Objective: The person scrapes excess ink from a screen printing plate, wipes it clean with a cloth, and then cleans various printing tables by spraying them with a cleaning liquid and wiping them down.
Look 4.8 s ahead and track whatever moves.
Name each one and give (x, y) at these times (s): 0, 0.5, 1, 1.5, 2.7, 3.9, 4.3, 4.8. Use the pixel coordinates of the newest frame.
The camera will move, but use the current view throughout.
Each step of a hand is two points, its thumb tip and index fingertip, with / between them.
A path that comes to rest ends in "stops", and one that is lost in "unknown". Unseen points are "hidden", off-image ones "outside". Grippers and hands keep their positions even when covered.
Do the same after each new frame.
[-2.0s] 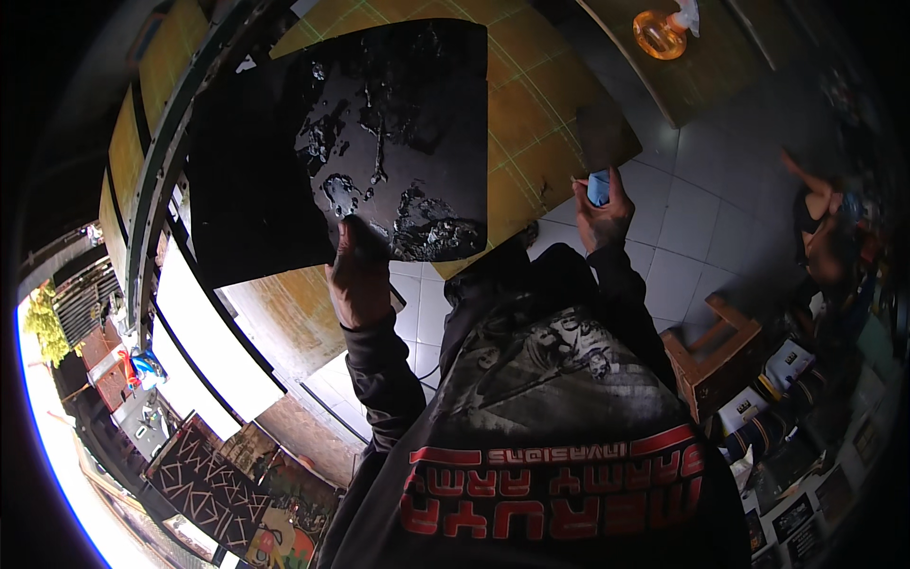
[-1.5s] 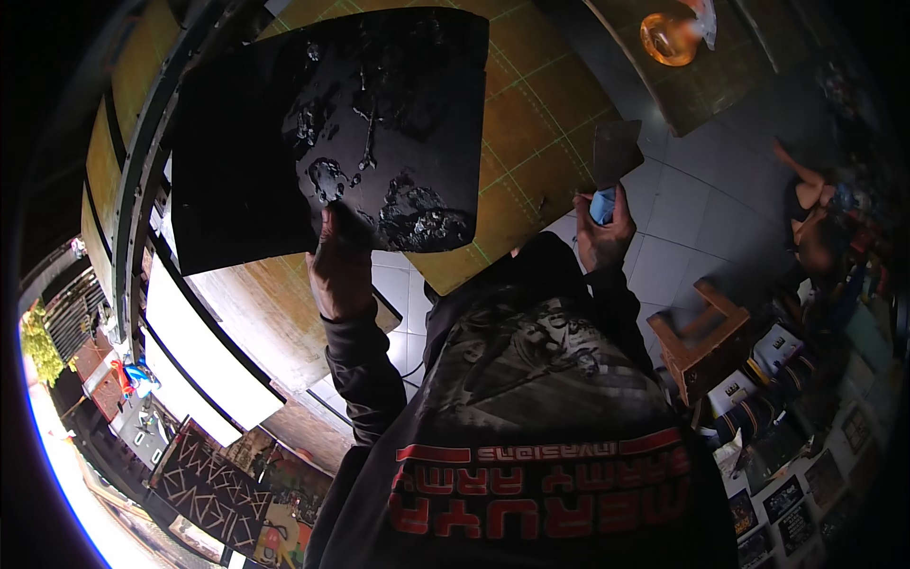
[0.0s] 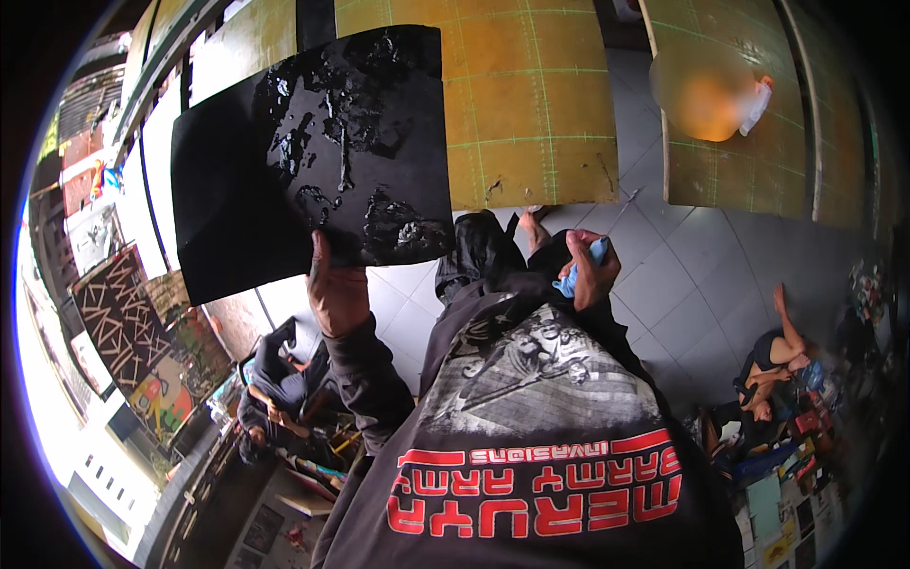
black ink-smeared sheet: (313, 159) (288, 130) (265, 105) (287, 101) (292, 104) (368, 118) (363, 108) (344, 114)
metal scraper: (614, 225) (566, 209) (557, 202) (568, 198) (599, 219) (449, 279) (558, 238) (418, 138)
light blue cloth: (583, 269) (526, 245) (503, 241) (499, 236) (524, 236) (495, 298) (529, 284) (490, 183)
left hand: (320, 251)/(324, 226) (275, 228)/(281, 199) (238, 216)/(234, 182) (278, 212)/(254, 176) (288, 226)/(265, 189) (355, 204)/(357, 177) (371, 205)/(356, 167) (371, 198)/(368, 162)
right hand: (575, 235)/(577, 240) (524, 220)/(529, 196) (522, 210)/(516, 193) (520, 204)/(516, 193) (561, 210)/(561, 211) (490, 269)/(472, 248) (501, 249)/(510, 235) (474, 189)/(484, 165)

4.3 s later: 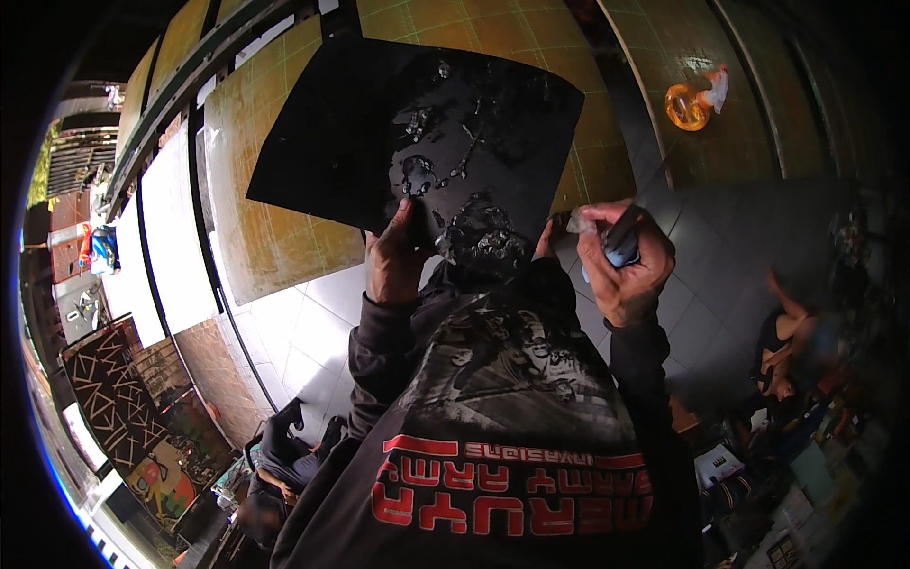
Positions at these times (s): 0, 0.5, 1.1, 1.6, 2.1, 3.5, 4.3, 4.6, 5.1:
black ink-smeared sheet: (419, 142) (411, 141) (417, 141) (381, 155) (388, 145) stops
metal scraper: (636, 211) (503, 152) (536, 241) (673, 221) (620, 217) (617, 196) (604, 192) (599, 186) (581, 180)
light blue cloth: (620, 255) (572, 182) (596, 240) (616, 272) (586, 262) (576, 254) (592, 224) (590, 221) (588, 214)
left hand: (428, 236)/(413, 199) (441, 221)/(433, 188) (418, 204)/(438, 186) (393, 245)/(378, 199) (398, 220)/(381, 192) (402, 245)/(379, 195) stops
right hand: (591, 232)/(598, 218) (558, 189)/(565, 168) (590, 236)/(547, 201) (619, 228)/(622, 218) (596, 218)/(599, 212) (587, 208)/(590, 215) (578, 211)/(588, 210) (578, 207)/(588, 208) (574, 206)/(591, 197)

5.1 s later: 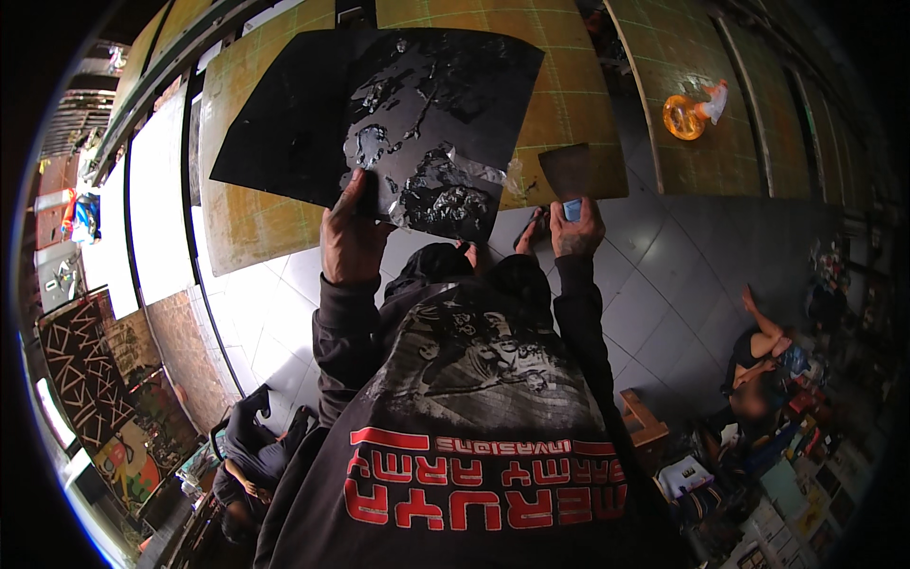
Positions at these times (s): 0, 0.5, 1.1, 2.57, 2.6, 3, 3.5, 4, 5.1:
black ink-smeared sheet: (378, 124) (362, 134) (381, 136) (493, 110) (493, 114) (470, 131) (534, 70) (536, 75) (548, 89)
metal scraper: (567, 176) (605, 184) (567, 173) (619, 12) (618, 8) (570, 9) (641, 22) (646, 29) (663, 63)
light blue cloth: (572, 211) (601, 220) (586, 206) (636, 90) (633, 87) (596, 80) (654, 78) (654, 88) (651, 132)
left hand: (384, 221)/(366, 168) (381, 218)/(355, 181) (361, 208)/(369, 182) (407, 163)/(418, 124) (407, 161)/(417, 125) (329, 148)/(362, 134) (439, 254)/(452, 249) (444, 235)/(454, 234) (406, 201)/(426, 201)
right hand: (559, 202)/(576, 194) (585, 210)/(593, 203) (574, 206)/(587, 186) (622, 39)/(603, 44) (618, 36)/(599, 40) (558, 45)/(550, 51) (620, 31)/(618, 43) (627, 45)/(630, 56) (635, 79)/(633, 90)

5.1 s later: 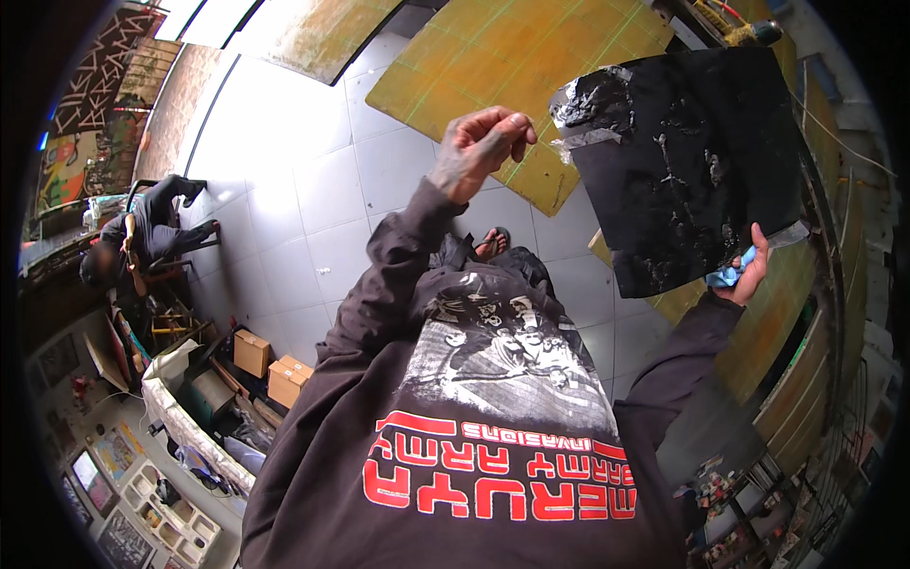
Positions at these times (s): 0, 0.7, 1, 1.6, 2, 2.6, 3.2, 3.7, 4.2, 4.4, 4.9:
black ink-smeared sheet: (690, 164) (682, 161) (680, 158) (656, 153) (641, 177) (620, 168) (618, 152) (616, 148) (613, 145) (608, 143) (621, 148)
metal scraper: (786, 236) (783, 237) (784, 236) (762, 228) (751, 221) (739, 213) (741, 210) (742, 211) (740, 208) (740, 207) (742, 228)
light blue cloth: (731, 270) (729, 271) (727, 268) (706, 265) (695, 261) (679, 256) (678, 252) (676, 256) (673, 255) (669, 255) (667, 265)
small scrap of clear tape: hidden (579, 184) (593, 171) (568, 144) hidden hidden hidden (714, 102) (711, 78) (710, 68) (706, 46)
left hand: (516, 117)/(528, 137) (572, 183)/(581, 205) (579, 185)/(598, 201) (588, 189)/(553, 193) (706, 178)/(661, 146) (713, 147)/(697, 133) (714, 125)/(696, 112) (702, 96)/(697, 106) (702, 55)/(688, 70) (707, 60)/(681, 65) (710, 74)/(684, 68)
right hand: (757, 225)/(748, 230) (756, 223)/(746, 225) (755, 225)/(743, 225) (731, 217)/(720, 215) (723, 206)/(716, 224) (708, 203)/(702, 215) (708, 200)/(698, 209) (706, 204)/(696, 214) (706, 202)/(694, 211) (703, 201)/(691, 206) (708, 216)/(698, 222)

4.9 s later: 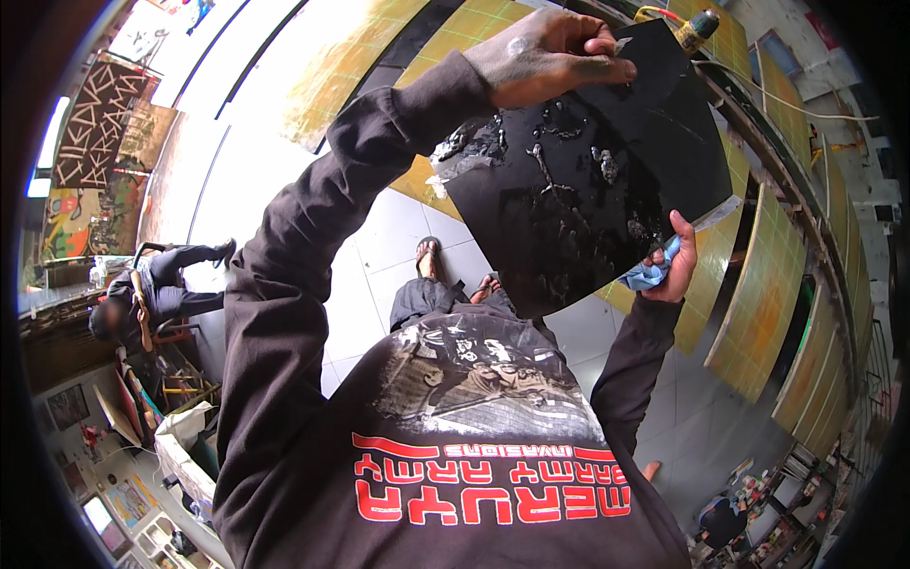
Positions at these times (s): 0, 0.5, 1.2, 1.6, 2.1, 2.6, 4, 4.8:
black ink-smeared sheet: (586, 168) (591, 171) (634, 189) (638, 196) (631, 192) (627, 188) stops
metal scraper: (715, 215) (716, 225) (732, 269) (734, 276) (730, 269) (729, 265) stops
light blue cloth: (650, 270) (649, 277) (668, 303) (668, 310) (665, 305) stops
small scrap of clear tape: (620, 46) hidden hidden (651, 125) hidden hidden hidden hidden
left hand: (630, 70)/(607, 73) (619, 61)/(626, 94) (619, 119)/(638, 135) (632, 127)/(644, 143) (622, 104)/(628, 143) (611, 125)/(633, 147) (595, 84)/(603, 94) (588, 86)/(576, 92)
right hand: (680, 212)/(673, 222) (681, 221)/(673, 226) (704, 258)/(698, 256) (707, 267)/(701, 263) (703, 263)/(697, 254) (701, 260)/(696, 250) stops

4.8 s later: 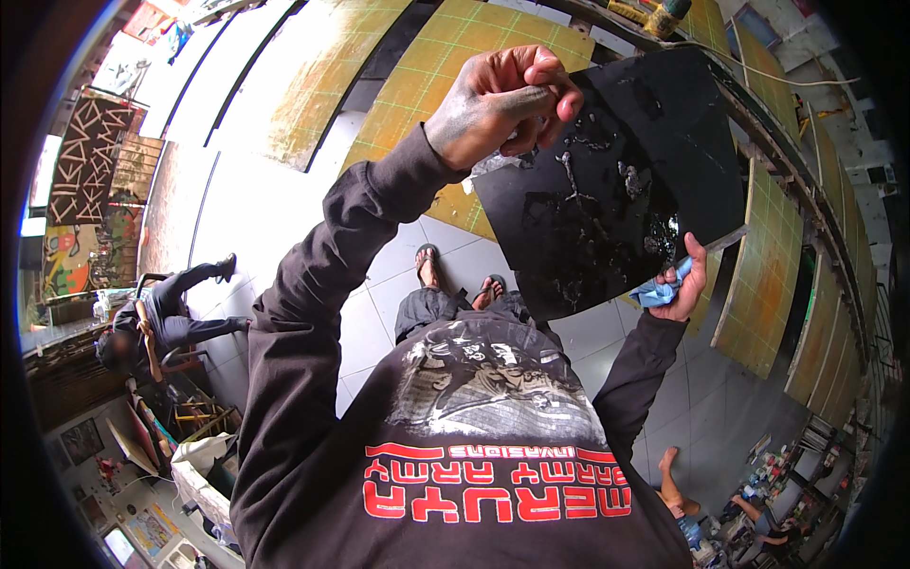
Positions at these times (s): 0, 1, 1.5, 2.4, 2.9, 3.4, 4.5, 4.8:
black ink-smeared sheet: (611, 176) (617, 182) (622, 185) (674, 292) (668, 287) (679, 284) stops
metal scraper: (725, 240) (727, 248) (726, 253) (699, 361) (692, 365) (709, 379) (717, 316) (695, 290)
light blue cloth: (661, 287) (665, 292) (663, 295) (664, 366) (656, 369) (655, 394) (670, 341) (688, 314)
left hand: (558, 86)/(547, 93) (572, 123)/(595, 146) (593, 126)/(622, 124) (548, 204)/(569, 180) (582, 279)/(597, 263) (615, 311)/(641, 316) (629, 323)/(657, 318) (605, 336)/(623, 334)
right hand: (695, 239)/(689, 230) (698, 244)/(692, 237) (698, 249)/(691, 249) (693, 346)/(689, 352) (688, 350)/(684, 345) (672, 362)/(683, 353) (673, 308)/(685, 299) (678, 295)/(692, 291)

